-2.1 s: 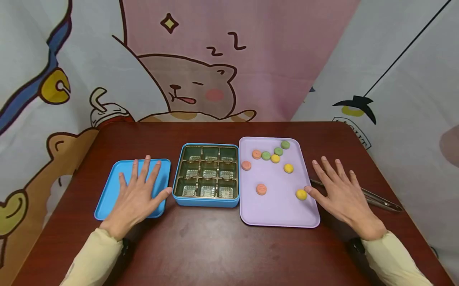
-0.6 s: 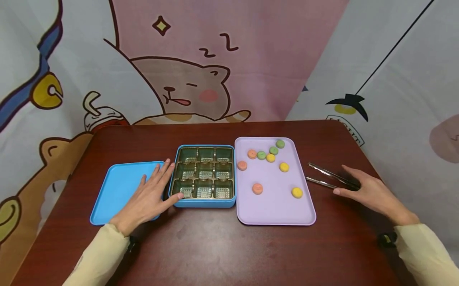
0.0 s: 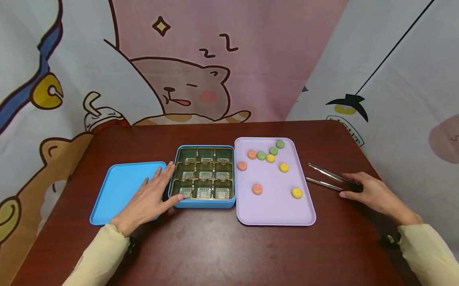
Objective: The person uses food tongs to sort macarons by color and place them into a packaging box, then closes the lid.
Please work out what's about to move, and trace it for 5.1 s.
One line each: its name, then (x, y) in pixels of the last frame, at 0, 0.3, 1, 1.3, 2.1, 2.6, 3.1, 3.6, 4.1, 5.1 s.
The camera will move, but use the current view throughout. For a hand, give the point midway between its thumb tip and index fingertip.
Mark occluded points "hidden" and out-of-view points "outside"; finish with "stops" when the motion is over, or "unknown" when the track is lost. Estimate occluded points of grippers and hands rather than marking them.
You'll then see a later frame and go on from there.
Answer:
metal food tongs: (343, 183) (341, 184) (326, 180) (308, 188) (287, 194) (286, 193) (282, 188) (260, 183) (236, 182) (211, 184)
pink macaron: (257, 189) (257, 189) (257, 189) (257, 189) (257, 189) (257, 189) (256, 184) (235, 179) (207, 182) (184, 187)
right hand: (347, 185) (348, 187) (338, 183) (319, 193) (306, 199) (304, 198) (304, 196) (284, 189) (256, 185) (230, 185)

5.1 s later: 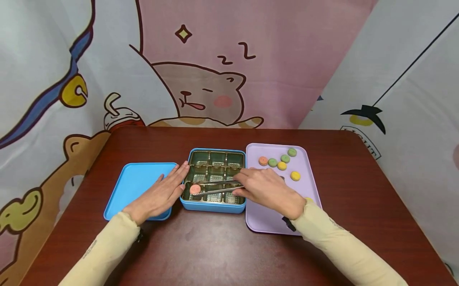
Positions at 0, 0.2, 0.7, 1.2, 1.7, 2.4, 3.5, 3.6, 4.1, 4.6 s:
metal food tongs: (227, 187) (227, 187) (257, 175) (288, 176) (286, 178) (285, 178) (285, 176) (283, 175) (257, 173) (234, 171)
pink macaron: (253, 171) (253, 171) (253, 171) (253, 171) (253, 171) (253, 171) (252, 167) (249, 167) (223, 168) (203, 170)
right hand: (241, 190) (241, 190) (273, 181) (302, 183) (304, 186) (300, 184) (303, 184) (300, 184) (275, 179) (251, 176)

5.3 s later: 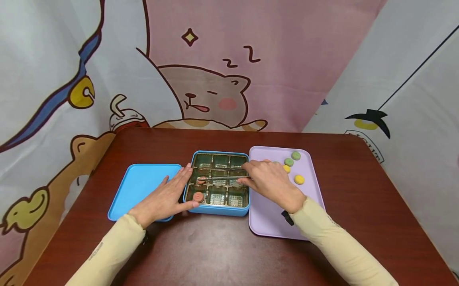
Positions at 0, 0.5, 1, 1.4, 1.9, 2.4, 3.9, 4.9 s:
metal food tongs: (230, 173) (245, 169) (273, 165) (288, 169) (294, 172) (293, 174) (293, 179) (277, 172)
pink macaron: (267, 163) (267, 163) (267, 163) (267, 163) (267, 163) (266, 166) (263, 170) (245, 162)
right hand: (247, 177) (262, 176) (292, 175) (305, 178) (310, 180) (309, 182) (309, 188) (296, 182)

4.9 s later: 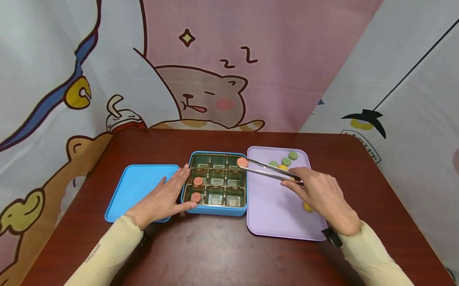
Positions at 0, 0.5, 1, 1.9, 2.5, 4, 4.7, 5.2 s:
metal food tongs: (275, 172) (264, 170) (248, 165) (232, 162) (234, 162) (304, 171) (301, 174) (298, 178)
pink macaron: (242, 162) (232, 161) (217, 159) (202, 160) (201, 166) stops
right hand: (293, 182) (281, 177) (266, 174) (245, 168) (251, 170) (322, 180) (317, 182) (315, 186)

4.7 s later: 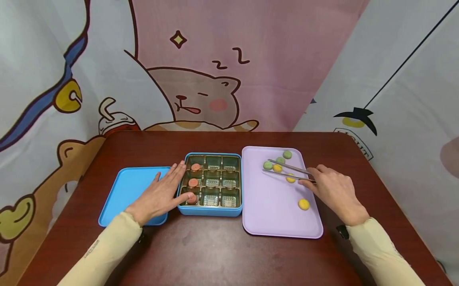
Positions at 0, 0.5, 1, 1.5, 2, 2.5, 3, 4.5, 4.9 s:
metal food tongs: (295, 172) (292, 176) (292, 177) (293, 178) (293, 178) (294, 179) (297, 180) (277, 187) (268, 190)
green macaron: (268, 165) (264, 171) (263, 171) (263, 171) (264, 171) (266, 171) (266, 170) (242, 178) (233, 183)
right hand: (311, 180) (309, 185) (309, 186) (310, 187) (310, 187) (311, 188) (313, 188) (295, 194) (286, 197)

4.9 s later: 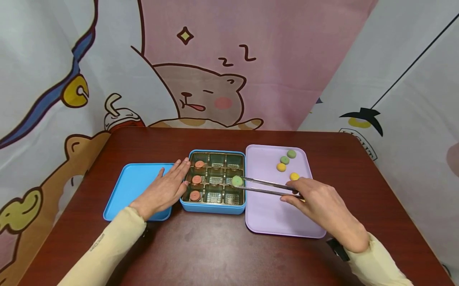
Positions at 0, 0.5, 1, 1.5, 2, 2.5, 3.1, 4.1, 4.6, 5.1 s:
metal food tongs: (272, 188) (260, 193) (251, 194) (248, 194) (248, 193) (258, 188) (291, 176) (319, 168) stops
green macaron: (237, 181) (224, 188) (217, 192) (214, 193) (212, 198) stops
right hand: (290, 196) (278, 199) (268, 199) (265, 198) (264, 197) (277, 195) (311, 185) (337, 176) stops

